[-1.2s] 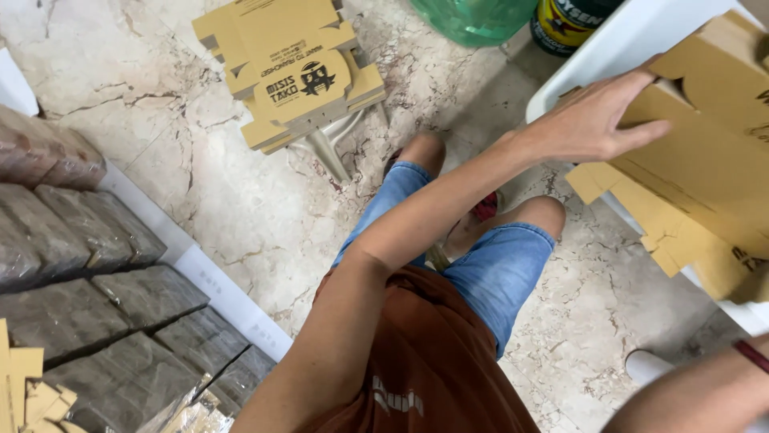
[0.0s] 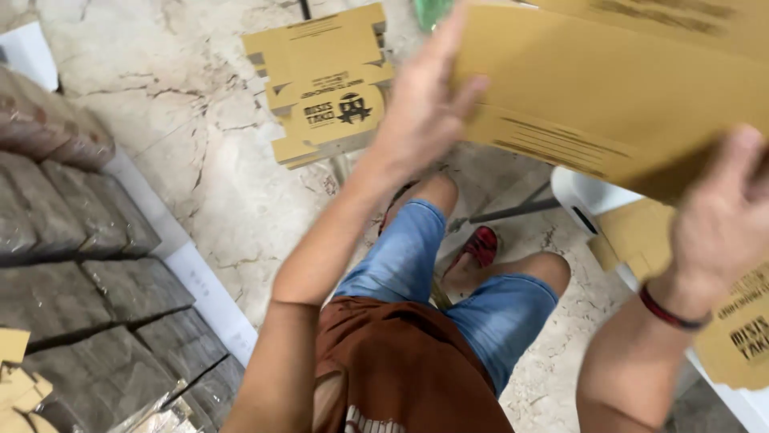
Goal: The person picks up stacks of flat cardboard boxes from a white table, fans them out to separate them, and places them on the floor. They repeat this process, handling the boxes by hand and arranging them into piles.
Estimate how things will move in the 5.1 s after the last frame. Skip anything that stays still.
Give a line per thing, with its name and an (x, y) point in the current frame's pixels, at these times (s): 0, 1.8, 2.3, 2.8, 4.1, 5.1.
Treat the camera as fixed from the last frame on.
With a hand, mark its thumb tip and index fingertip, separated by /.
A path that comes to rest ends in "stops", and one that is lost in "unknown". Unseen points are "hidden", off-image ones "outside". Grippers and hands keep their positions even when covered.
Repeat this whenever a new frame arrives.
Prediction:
stack of flat printed cardboard boxes: (613, 78) (334, 88) (333, 82) (323, 75) (327, 87) (329, 92)

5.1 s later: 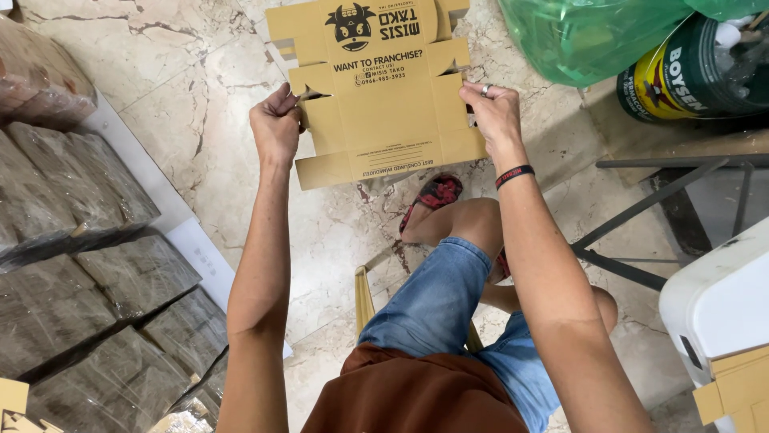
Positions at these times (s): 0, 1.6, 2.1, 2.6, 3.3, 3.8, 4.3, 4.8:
stack of flat printed cardboard boxes: (382, 94) (395, 96) (394, 90) (417, 79) stops
right hand: (456, 90)/(463, 83) (422, 176)/(429, 186) (417, 180)/(423, 194) (427, 247)/(441, 261) outside outside outside outside

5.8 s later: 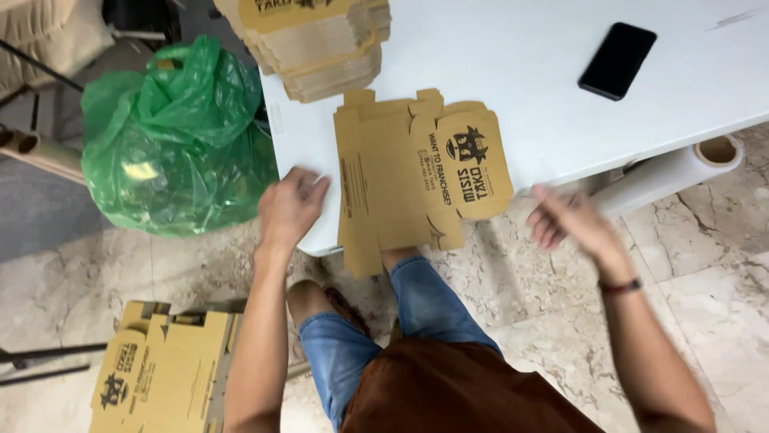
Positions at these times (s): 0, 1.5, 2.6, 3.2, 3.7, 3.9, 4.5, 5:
stack of flat printed cardboard boxes: (421, 174) (387, 126) (388, 147) (294, 296) (283, 405) (296, 402) (335, 373) (311, 411)
left hand: (332, 178)/(320, 179) (345, 161)/(297, 134) (344, 174)/(332, 156) (216, 378)/(246, 308) (237, 423)/outside (237, 426)/(238, 416) (276, 400)/(275, 391) (262, 341)/(274, 369)
right hand: (520, 183)/(525, 220) (436, 139)/(452, 120) (330, 129)/(360, 79) (280, 304)/(318, 265) (307, 332)/(343, 323) (310, 345)/(320, 285) (302, 325)/(339, 308) (279, 381)/(314, 350)

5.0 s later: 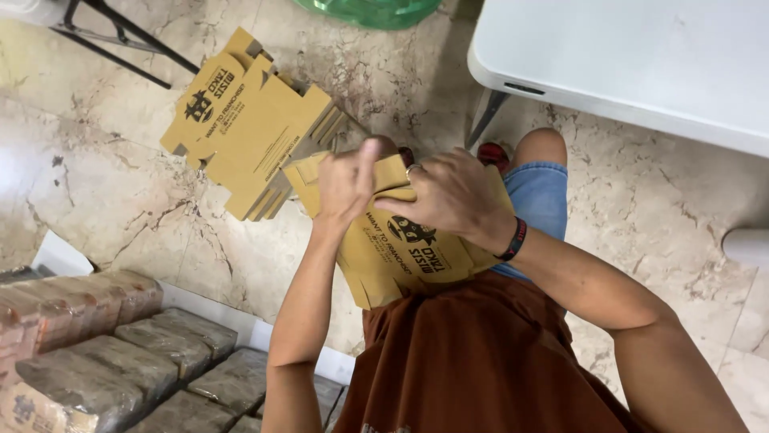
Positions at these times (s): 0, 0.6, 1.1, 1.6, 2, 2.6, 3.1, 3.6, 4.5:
stack of flat printed cardboard boxes: (390, 247) (385, 249) (400, 248) (403, 255) (402, 254) (395, 251) (388, 250) (376, 256) (388, 252)
left hand: (377, 152)/(368, 186) (341, 161)/(339, 198) (312, 188)/(326, 224) (290, 204)/(311, 241) (287, 209)/(310, 243) (288, 206)/(307, 241) (282, 212)/(304, 246) (288, 211)/(305, 245) (287, 216)/(310, 244)
right hand: (377, 200)/(423, 193) (367, 214)/(404, 203) (415, 203)/(427, 178) (460, 246)/(456, 242) (455, 243)/(447, 240) (453, 247)/(427, 211) (447, 243)/(426, 213) (427, 214)/(405, 206) (436, 248)/(417, 219)

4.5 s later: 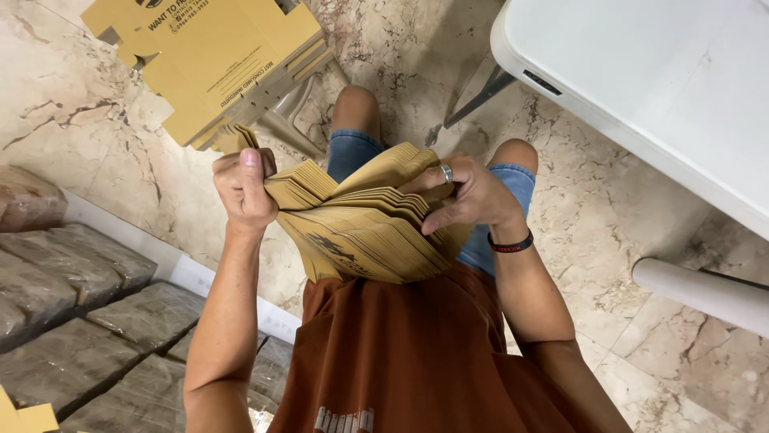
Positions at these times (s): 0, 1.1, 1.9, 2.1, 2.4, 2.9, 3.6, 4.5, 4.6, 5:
stack of flat printed cardboard boxes: (361, 223) (353, 228) (352, 228) (348, 228) (346, 226) (346, 229) (347, 230) (345, 229) stops
left hand: (249, 153)/(270, 192) (250, 156)/(269, 195) (243, 162)/(265, 201) (245, 162)/(260, 202) (249, 156)/(252, 198) stops
right hand: (416, 231)/(403, 196) (409, 230)/(384, 198) (405, 241)/(389, 205) (405, 203)/(389, 171) (404, 247)/(374, 182) (395, 247)/(371, 184) (394, 225)/(377, 179) (392, 251)/(364, 188) (393, 249)/(365, 188) (385, 222)/(370, 181)

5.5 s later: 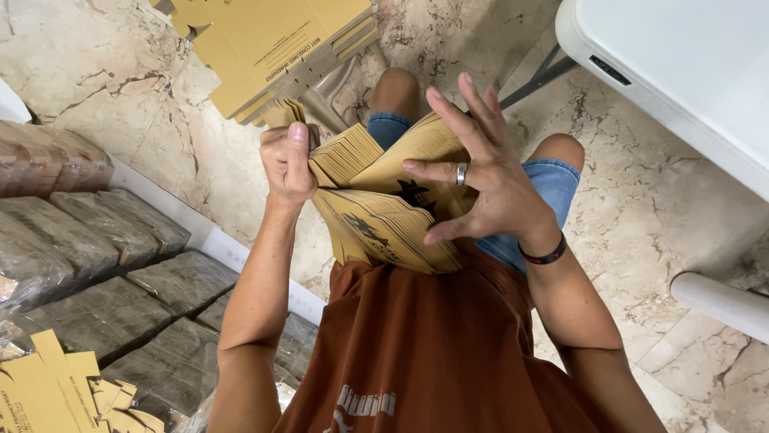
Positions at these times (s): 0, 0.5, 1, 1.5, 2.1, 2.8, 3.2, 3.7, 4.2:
right hand: (427, 243)/(402, 167) (429, 229)/(405, 169) (433, 219)/(416, 162) (429, 173)/(398, 162) (415, 234)/(394, 172) (421, 230)/(397, 176) (412, 183)/(399, 164) (414, 262)/(390, 182) (414, 237)/(394, 182)

